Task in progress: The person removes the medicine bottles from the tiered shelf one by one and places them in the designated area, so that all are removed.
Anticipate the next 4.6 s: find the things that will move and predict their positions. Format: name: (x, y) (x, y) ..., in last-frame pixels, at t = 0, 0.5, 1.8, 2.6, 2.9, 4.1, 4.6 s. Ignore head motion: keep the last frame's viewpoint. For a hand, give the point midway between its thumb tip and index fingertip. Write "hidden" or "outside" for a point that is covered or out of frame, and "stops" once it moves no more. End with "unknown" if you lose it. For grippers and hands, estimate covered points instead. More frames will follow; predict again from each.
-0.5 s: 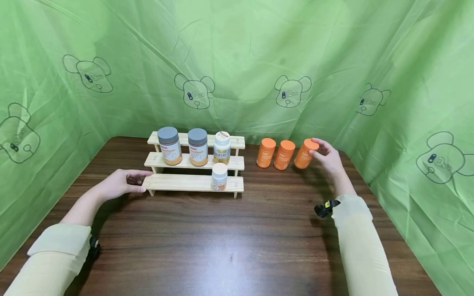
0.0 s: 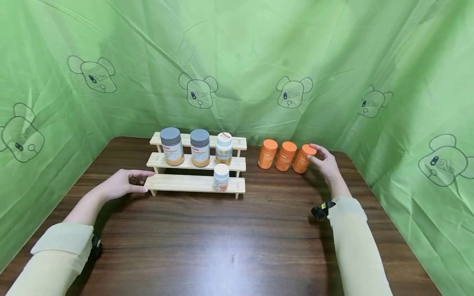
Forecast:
right hand: (309, 150) (310, 149) (307, 133) (281, 133) (266, 136) (228, 140) (221, 140)

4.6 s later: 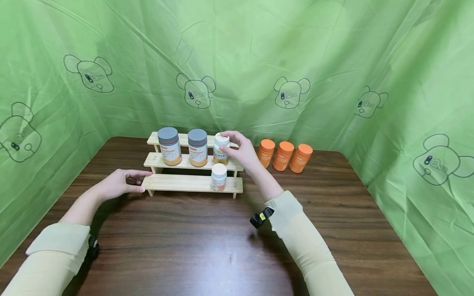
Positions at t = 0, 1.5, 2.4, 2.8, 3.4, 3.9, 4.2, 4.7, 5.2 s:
white bottle with yellow label: (221, 148) (235, 146) (260, 154) (266, 160) (265, 169) stops
right hand: (219, 140) (235, 135) (263, 145) (269, 152) (269, 161) (267, 164) (268, 164) (269, 162) (270, 157)

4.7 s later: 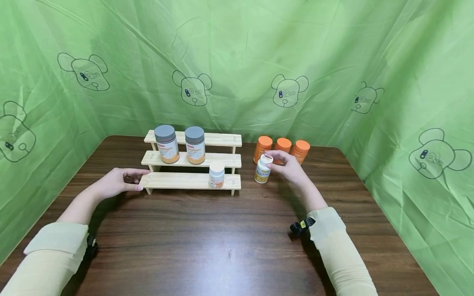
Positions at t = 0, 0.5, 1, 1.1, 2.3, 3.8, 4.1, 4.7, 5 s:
right hand: (266, 159) (267, 154) (265, 149) (264, 147) (238, 132) (195, 134) stops

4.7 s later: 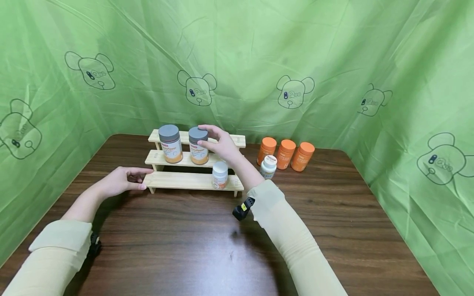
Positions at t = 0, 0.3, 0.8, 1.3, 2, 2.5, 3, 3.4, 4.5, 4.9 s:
gray-lidded supplement jar: (199, 146) (198, 146) (200, 144) (207, 140) (222, 136) (238, 136) (255, 138) (267, 143) (287, 151) (292, 154)
right hand: (196, 133) (196, 134) (197, 132) (205, 127) (221, 124) (240, 123) (256, 126) (270, 131) (294, 140) (298, 145)

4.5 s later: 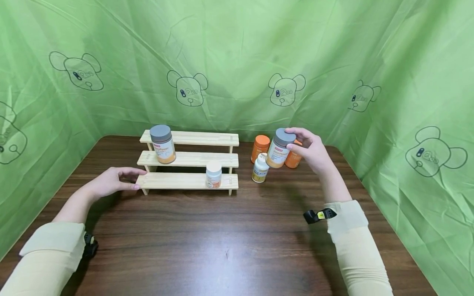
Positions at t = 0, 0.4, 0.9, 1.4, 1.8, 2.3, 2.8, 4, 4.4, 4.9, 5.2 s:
gray-lidded supplement jar: (280, 148) (284, 151) (287, 155) (283, 162) (280, 167) stops
right hand: (286, 138) (290, 142) (294, 148) (290, 155) (286, 159) (285, 160) (286, 158) (288, 141) (282, 134) (268, 128) (251, 127)

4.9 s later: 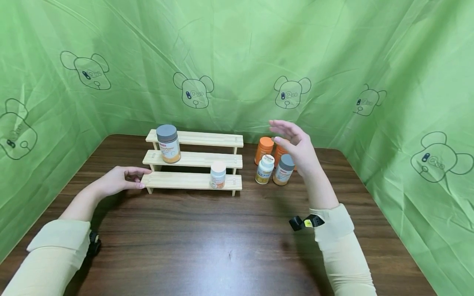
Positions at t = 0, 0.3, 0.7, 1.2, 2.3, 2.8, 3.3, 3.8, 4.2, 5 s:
right hand: (274, 130) (257, 128) (235, 132) (208, 130) (176, 131) (170, 135) (164, 135) (162, 133) (164, 135) (168, 133)

